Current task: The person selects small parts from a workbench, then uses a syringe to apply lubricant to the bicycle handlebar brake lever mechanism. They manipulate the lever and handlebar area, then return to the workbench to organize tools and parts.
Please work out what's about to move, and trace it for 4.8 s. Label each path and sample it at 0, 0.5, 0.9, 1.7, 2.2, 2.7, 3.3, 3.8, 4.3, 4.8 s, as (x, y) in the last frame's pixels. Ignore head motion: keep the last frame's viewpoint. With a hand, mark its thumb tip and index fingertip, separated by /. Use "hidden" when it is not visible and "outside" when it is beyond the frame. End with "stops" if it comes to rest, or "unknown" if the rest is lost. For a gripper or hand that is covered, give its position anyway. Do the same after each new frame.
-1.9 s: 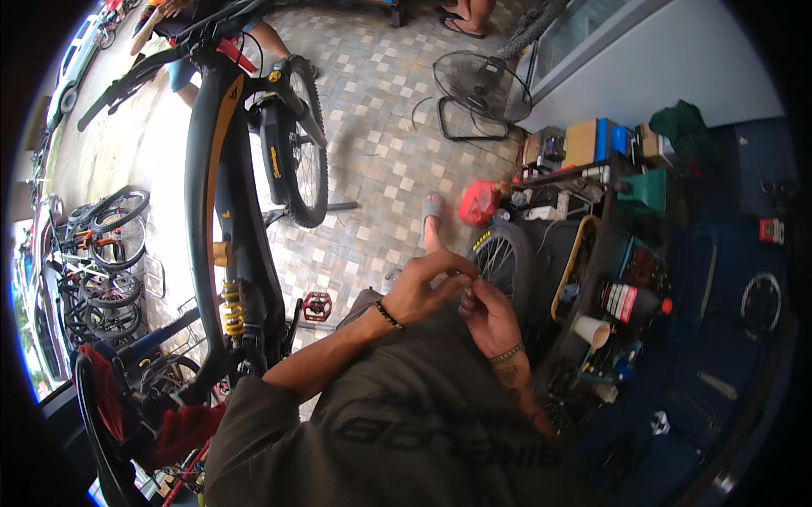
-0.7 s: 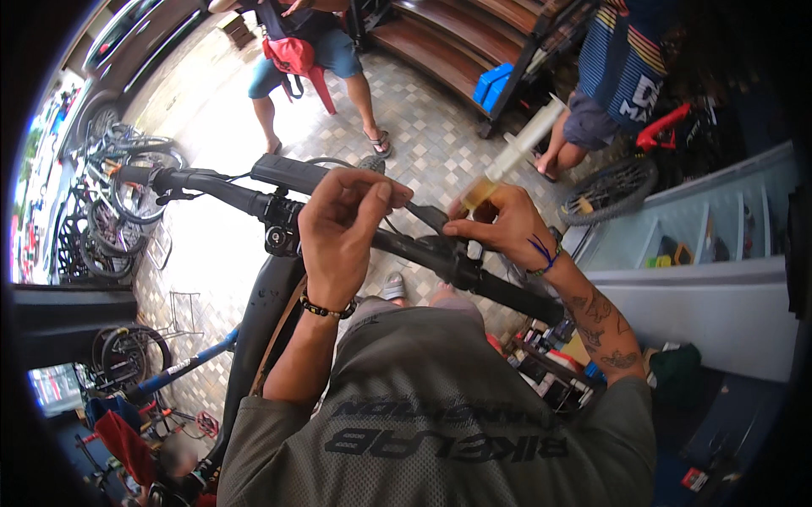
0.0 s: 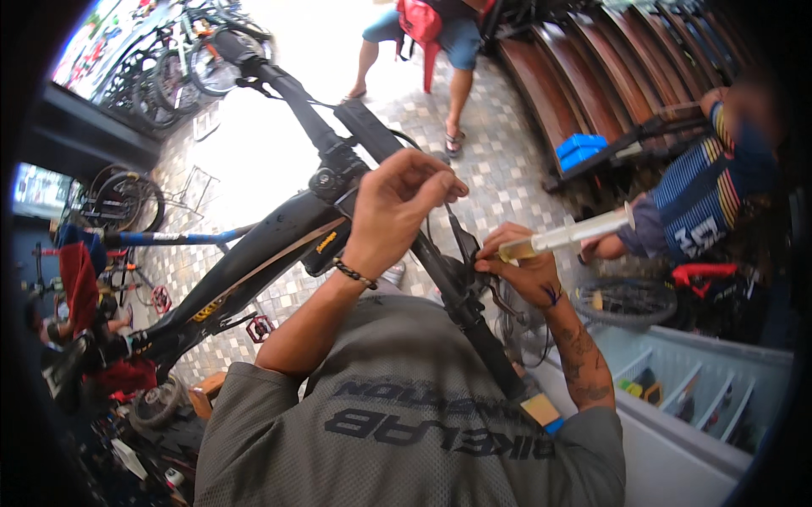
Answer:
plastic syringe with brass tip: (562, 237) (557, 236) (613, 220) (631, 197) (615, 183) (571, 181) (579, 207) (542, 172) (551, 183) (575, 209)
left hand: (447, 178)/(449, 176) (450, 175)/(447, 174) (471, 162)/(467, 158) (486, 170)/(479, 165) (488, 167)/(483, 163) (483, 170)/(484, 168) (482, 195)/(481, 195) (476, 195)/(477, 194) (478, 197)/(479, 195) (483, 205)/(482, 199)
right hand: (474, 268)/(479, 259) (618, 248)/(624, 214) (520, 255)/(526, 249) (528, 248)/(540, 242) (517, 231)/(516, 219) (505, 237)/(553, 223) (506, 236)/(521, 215) (487, 227)/(510, 192) (494, 237)/(514, 203) (508, 231)/(527, 198)

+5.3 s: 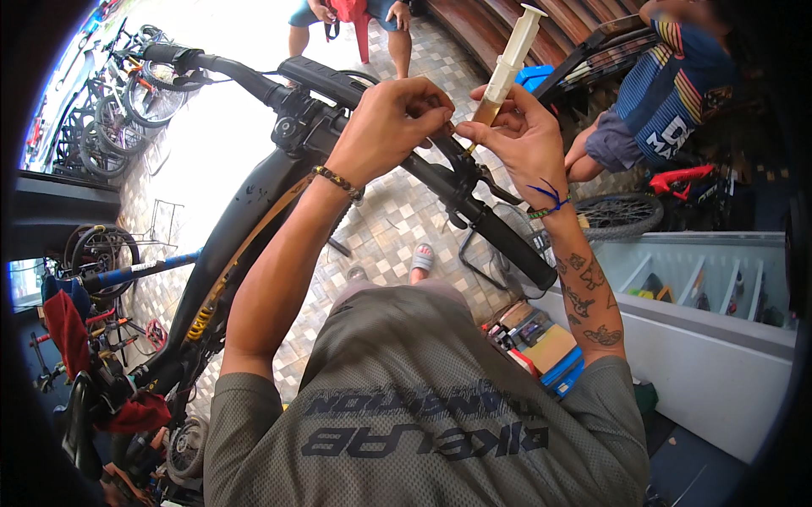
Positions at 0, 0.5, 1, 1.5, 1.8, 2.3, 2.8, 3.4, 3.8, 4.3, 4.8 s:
plastic syringe with brass tip: (502, 76) (518, 86) (538, 97) (509, 76) (529, 91) (560, 112) (588, 129) (609, 160) (605, 167) (603, 168) (597, 160)
left hand: (445, 112)/(444, 112) (450, 113)/(446, 111) (447, 111)/(446, 111) (446, 110)/(445, 108) (446, 109)/(445, 108) (453, 118)/(452, 117) (466, 139)/(468, 130) (463, 142)/(465, 130) (464, 144)/(458, 133) (464, 144)/(461, 134) (467, 157)/(470, 140)
right hand: (463, 126)/(477, 91) (467, 141)/(478, 115) (476, 130)/(492, 104) (466, 132)/(483, 90) (476, 141)/(486, 100) (486, 131)/(494, 103) (535, 125)/(536, 109) (568, 146)/(567, 131) (569, 154)/(566, 140) (561, 158)/(563, 143) (558, 149)/(556, 135)

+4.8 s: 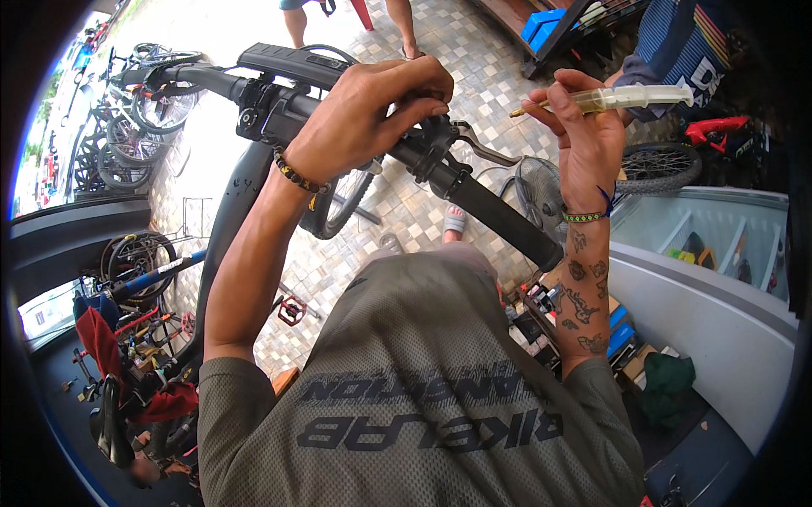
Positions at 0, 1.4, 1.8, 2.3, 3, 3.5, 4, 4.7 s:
plastic syringe with brass tip: (609, 99) (596, 95) (604, 102) (611, 110) (603, 107) (473, 66) (525, 65) (578, 175)
black and orange mountain bike: (232, 213) (232, 210) (273, 233) (278, 217) (290, 209) (311, 216) (250, 204) (258, 195)
left hand: (440, 112)/(441, 92) (429, 146)/(439, 120) (426, 143)/(449, 124) (429, 143)/(449, 125) (428, 142)/(456, 123) (386, 76)/(405, 65) (407, 142)/(414, 119) (416, 140)/(429, 115)
right hand: (556, 89)/(554, 72) (534, 92)/(535, 76) (543, 95)/(544, 79) (558, 100)/(555, 83) (557, 98)/(552, 84) (440, 113)/(451, 86) (498, 76)/(480, 92) (583, 167)/(555, 167)

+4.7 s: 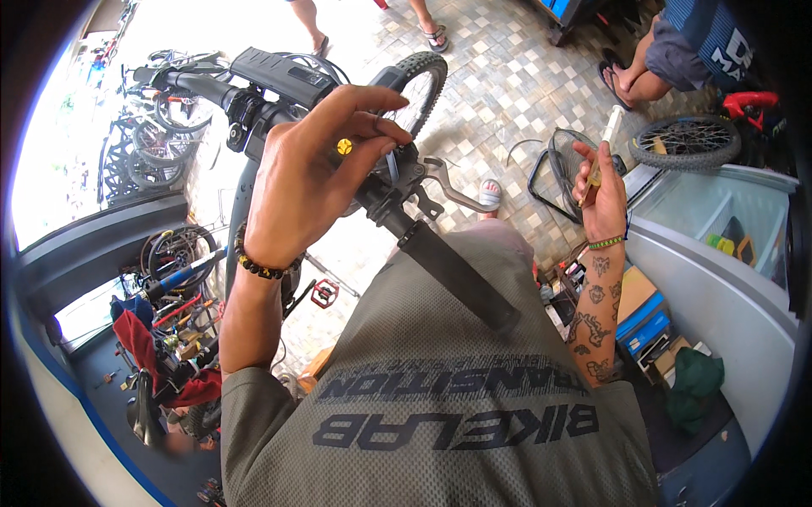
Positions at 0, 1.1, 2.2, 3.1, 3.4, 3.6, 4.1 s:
plastic syringe with brass tip: (601, 155) (596, 139) (597, 139) (545, 309) (456, 408) (449, 441) (463, 445)
black and orange mountain bike: (241, 215) (286, 280) (289, 252) (358, 189) stops
left hand: (388, 141)/(397, 111) (374, 156)/(388, 147) (366, 164)/(375, 144) outside (499, 342)/(512, 295) (501, 382)/(508, 348) (472, 430)/(478, 420)
right hand: (606, 145)/(576, 145) (600, 131)/(570, 133) (601, 131)/(574, 133) (547, 318)/(541, 308) (456, 414)/(448, 404) (451, 444)/(444, 435) (468, 447)/(459, 451)

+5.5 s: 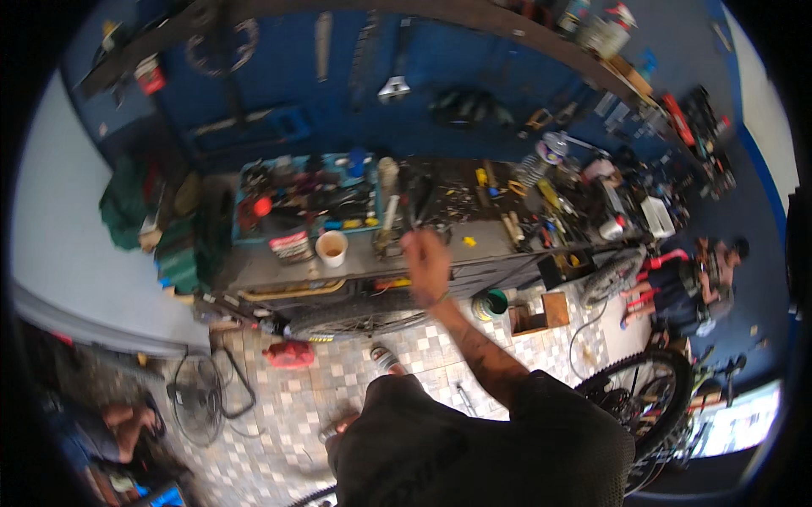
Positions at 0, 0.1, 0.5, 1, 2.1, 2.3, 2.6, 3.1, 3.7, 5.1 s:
left hand: outside (151, 488)/(150, 479) (214, 426)/(230, 417) unknown
right hand: (406, 242)/(405, 241) (466, 195)/(463, 197) (503, 39)/(507, 26) (537, 2)/(544, 2) outside outside outside (324, 407)/(322, 406) (462, 274)/(462, 268) (514, 237)/(513, 231)

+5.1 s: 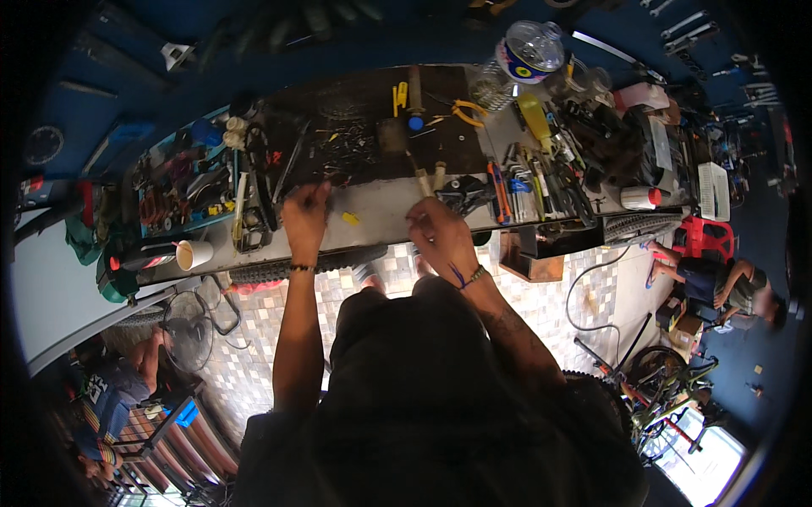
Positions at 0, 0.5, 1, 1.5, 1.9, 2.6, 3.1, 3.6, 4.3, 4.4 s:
small L-shaped hex key: (335, 186) (368, 223) (392, 222) hidden hidden hidden (412, 211) stops
left hand: (327, 186)/(324, 196) (364, 223)/(365, 233) (382, 220)/(382, 227) (394, 212)/(392, 206) (385, 215)/(382, 207) (386, 206)/(384, 192) (236, 286)/(228, 282) (275, 342)/(277, 339) (290, 358)/(290, 351) (316, 345)/(319, 339)

